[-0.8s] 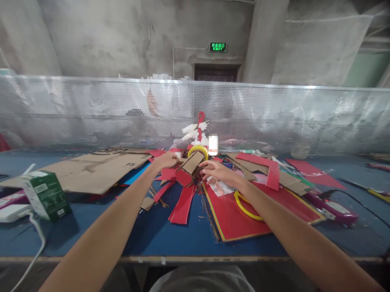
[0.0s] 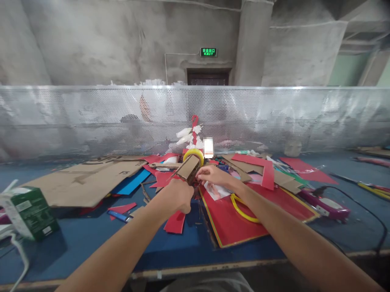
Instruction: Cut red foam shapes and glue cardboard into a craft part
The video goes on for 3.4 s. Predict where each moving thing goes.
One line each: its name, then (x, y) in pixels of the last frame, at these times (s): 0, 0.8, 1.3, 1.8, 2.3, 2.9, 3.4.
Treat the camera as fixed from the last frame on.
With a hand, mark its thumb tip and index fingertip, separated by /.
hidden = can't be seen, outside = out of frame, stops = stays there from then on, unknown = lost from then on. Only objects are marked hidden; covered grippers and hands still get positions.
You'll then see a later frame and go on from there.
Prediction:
hexagonal cardboard hammer with red end: (188, 170) (188, 170) (188, 170) (188, 170) (188, 170) (182, 174) (181, 174)
red rectangular foam strip: hidden hidden (169, 198) (185, 166) (194, 161) (198, 170) (197, 170)
right hand: (197, 178)/(197, 179) (199, 178)/(197, 179) (199, 178)/(198, 180) (198, 170)/(196, 169) (198, 162)/(199, 165) (200, 165)/(203, 167) (200, 165)/(202, 166)

